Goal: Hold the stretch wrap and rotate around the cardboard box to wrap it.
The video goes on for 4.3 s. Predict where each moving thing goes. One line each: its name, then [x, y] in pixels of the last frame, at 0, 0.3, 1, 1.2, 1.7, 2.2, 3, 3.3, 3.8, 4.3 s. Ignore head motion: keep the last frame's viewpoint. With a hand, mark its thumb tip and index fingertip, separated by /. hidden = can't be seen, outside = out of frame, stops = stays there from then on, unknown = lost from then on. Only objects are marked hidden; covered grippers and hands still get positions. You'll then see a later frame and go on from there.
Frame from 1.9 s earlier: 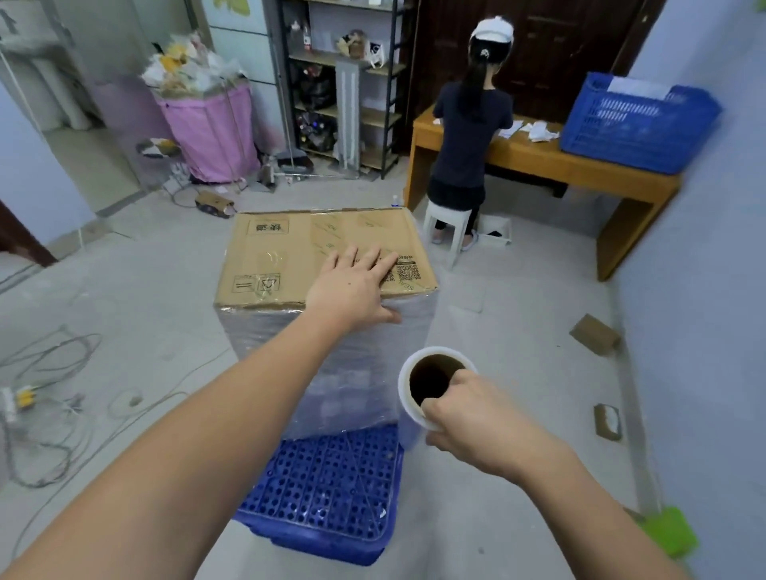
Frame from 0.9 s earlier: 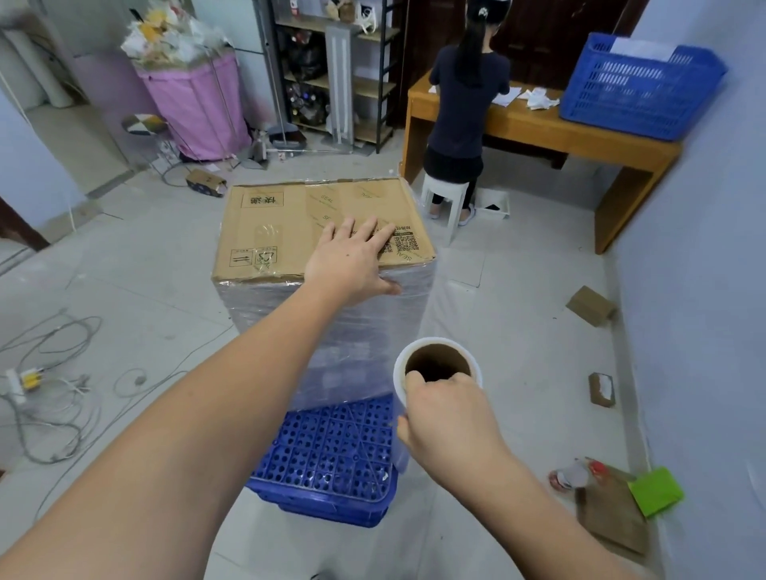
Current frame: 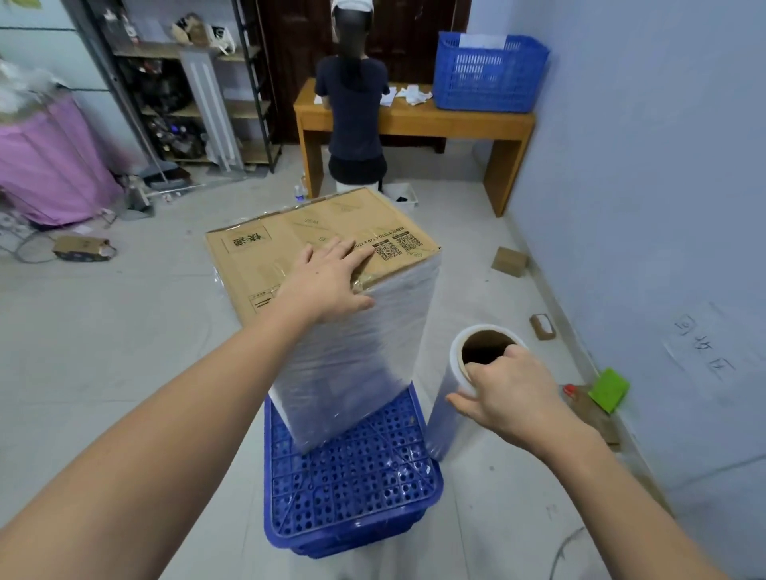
roll of clear stretch wrap: [470, 383] [450, 407] [356, 430] [335, 427] [297, 420] [233, 438] [218, 433] [173, 408] [170, 407] [130, 407]
left hand: [377, 298]/[372, 239] [377, 299]/[372, 240] [376, 302]/[370, 243] [378, 297]/[372, 257] [262, 371]/[319, 290] [256, 364]/[309, 293] [258, 361]/[309, 291] [236, 337]/[289, 283] [239, 336]/[288, 282] [248, 344]/[298, 290]
right hand: [444, 386]/[490, 390] [440, 443]/[472, 426] [328, 474]/[354, 450] [293, 477]/[333, 450] [250, 408]/[292, 423] [208, 463]/[240, 459] [205, 447]/[217, 443] [133, 382]/[182, 415] [162, 373]/[171, 416] [77, 465]/[78, 454]

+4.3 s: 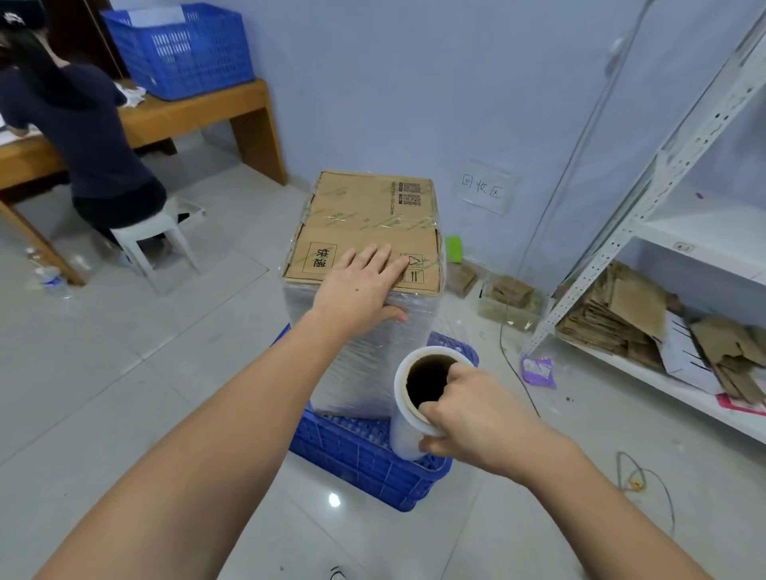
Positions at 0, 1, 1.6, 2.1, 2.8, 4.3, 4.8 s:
roll of clear stretch wrap: [426, 397] [458, 400] [423, 389] [344, 402] [324, 397] [282, 389] [251, 351]
left hand: [411, 311]/[405, 251] [425, 313]/[420, 247] [389, 301]/[409, 251] [392, 299]/[411, 252] [391, 300]/[411, 252] [301, 312]/[361, 272] [332, 311]/[384, 263]
right hand: [438, 466]/[453, 440] [430, 401]/[446, 394] [399, 374]/[430, 394] [328, 419]/[360, 427] [302, 443]/[313, 420] [270, 380]/[286, 395] [240, 354]/[257, 359]

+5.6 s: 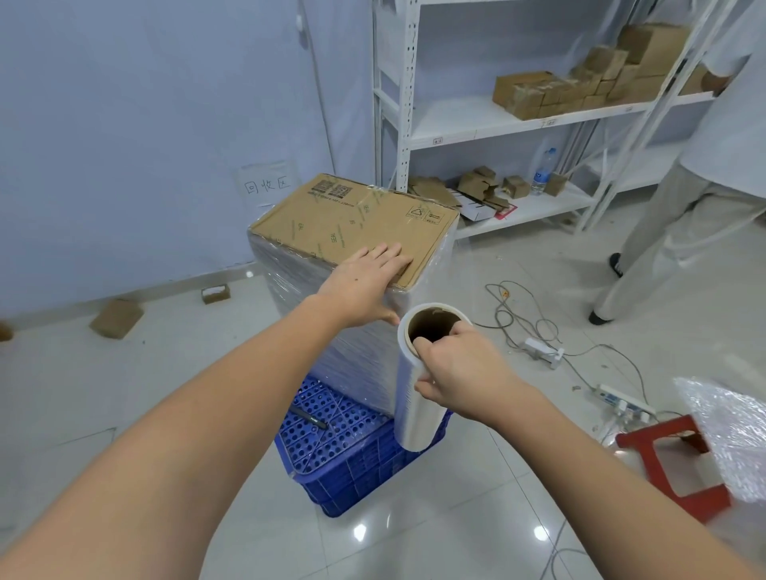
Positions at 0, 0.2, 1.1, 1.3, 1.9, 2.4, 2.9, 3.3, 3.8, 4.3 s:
roll of clear stretch wrap: [426, 368] [422, 369] [393, 352] [399, 361] [404, 366] [381, 381] [321, 382] [317, 385] [318, 384] [322, 388]
left hand: [405, 320]/[407, 251] [377, 313]/[402, 249] [359, 301]/[370, 238] stops
right hand: [419, 369]/[433, 363] [418, 366]/[430, 360] [362, 327]/[398, 342] [380, 342]/[407, 358] [386, 389]/[412, 389] [374, 406]/[394, 393] [318, 417]/[334, 401] [319, 425]/[328, 406] [310, 416]/[318, 404] [258, 387]/[308, 402]

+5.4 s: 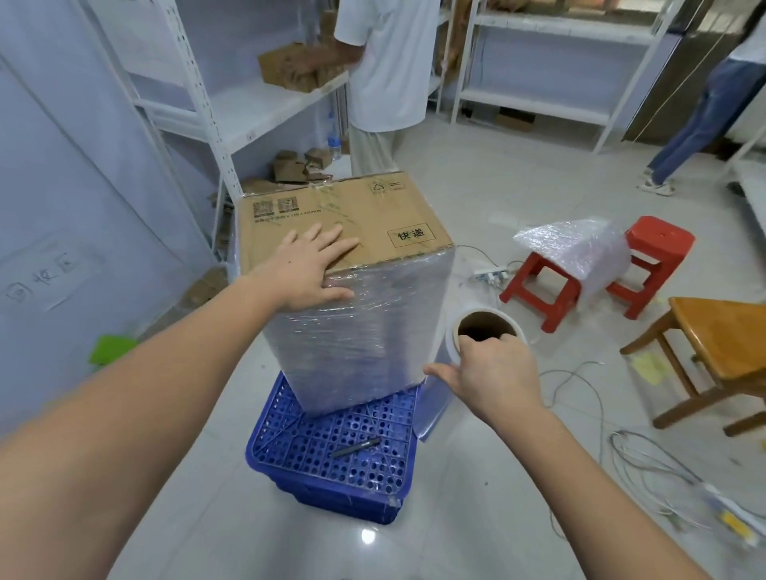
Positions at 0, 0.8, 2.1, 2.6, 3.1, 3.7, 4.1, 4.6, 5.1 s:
roll of clear stretch wrap: [467, 365] [442, 372] [389, 408] [352, 417] [352, 422] [334, 427] [308, 434] [298, 440] [248, 415]
left hand: [359, 293]/[357, 232] [370, 276]/[361, 225] [367, 275]/[357, 227] [350, 293]/[357, 237] [293, 333]/[323, 268] [333, 294]/[349, 262] [329, 298]/[344, 268] [326, 303]/[342, 268] [282, 350]/[332, 276]
right hand: [424, 357]/[469, 359] [432, 406]/[464, 383] [377, 434]/[380, 404] [324, 440]/[352, 445] [301, 418]/[357, 420] [324, 445]/[349, 451] [306, 479]/[314, 470] [265, 464]/[283, 468] [187, 389]/[254, 431]

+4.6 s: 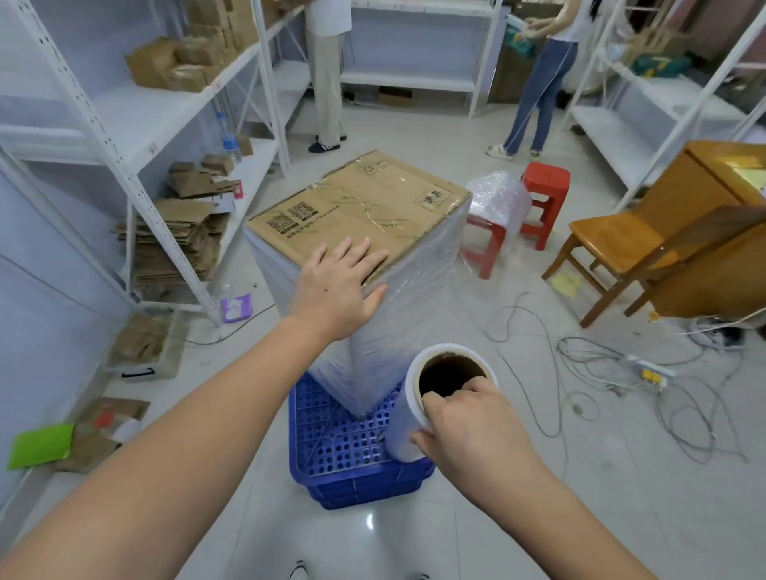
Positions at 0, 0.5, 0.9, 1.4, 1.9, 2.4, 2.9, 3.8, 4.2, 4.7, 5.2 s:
roll of clear stretch wrap: [434, 401] [397, 392] [398, 403] [331, 421] [341, 429] [340, 430] [280, 390] [226, 379] [221, 390] [203, 380] [196, 345]
left hand: [383, 283]/[381, 248] [355, 339]/[381, 256] [356, 334]/[379, 253] [359, 336]/[381, 255] [364, 335]/[382, 254] [356, 337]/[382, 254] [304, 303]/[358, 249] [343, 309]/[381, 254] [337, 316]/[376, 256] [336, 317]/[375, 259] [294, 287]/[344, 256]
right hand: [409, 435]/[439, 426] [322, 393]/[399, 406] [384, 428]/[415, 436] [322, 452]/[349, 449] [290, 453]/[338, 455] [319, 474]/[336, 443] [224, 360]/[289, 411] [204, 404]/[212, 410] [200, 410]/[200, 406] [191, 376]/[187, 387] [210, 314]/[195, 351]

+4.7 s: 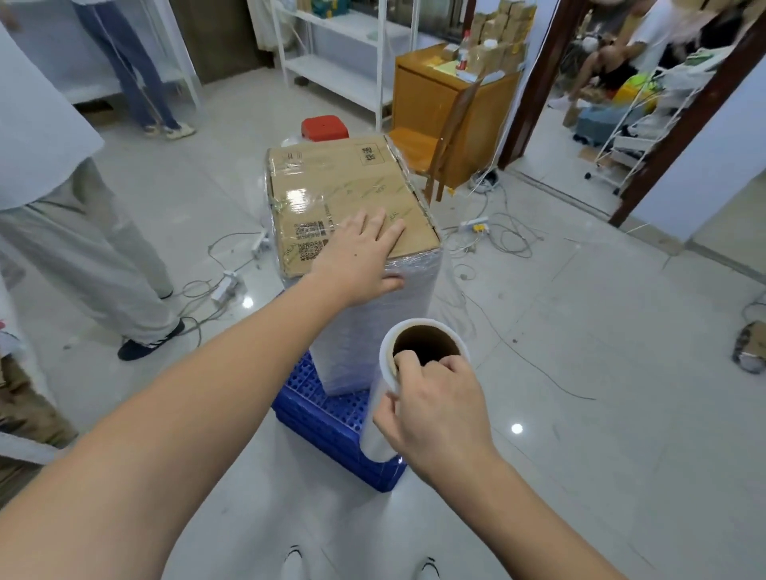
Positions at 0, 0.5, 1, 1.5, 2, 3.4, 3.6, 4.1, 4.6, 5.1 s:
roll of clear stretch wrap: [408, 383] [362, 374] [330, 394] [294, 396] [290, 405] [226, 339] [223, 339] [219, 341] [227, 336] [224, 307]
left hand: [406, 280]/[400, 215] [357, 283]/[382, 226] [366, 275]/[389, 226] [369, 278]/[391, 228] [362, 282]/[382, 232] [326, 317]/[379, 260] [322, 316]/[378, 260] [305, 291]/[363, 238] [295, 275]/[356, 233] [298, 253]/[352, 216]
right hand: [387, 396]/[408, 396] [327, 353]/[374, 374] [311, 399]/[338, 421] [278, 420]/[298, 420] [265, 428]/[273, 429] [206, 351]/[218, 361] [209, 355]/[208, 347] [199, 337]/[211, 345] [225, 327]/[225, 339] [216, 303]/[221, 325]

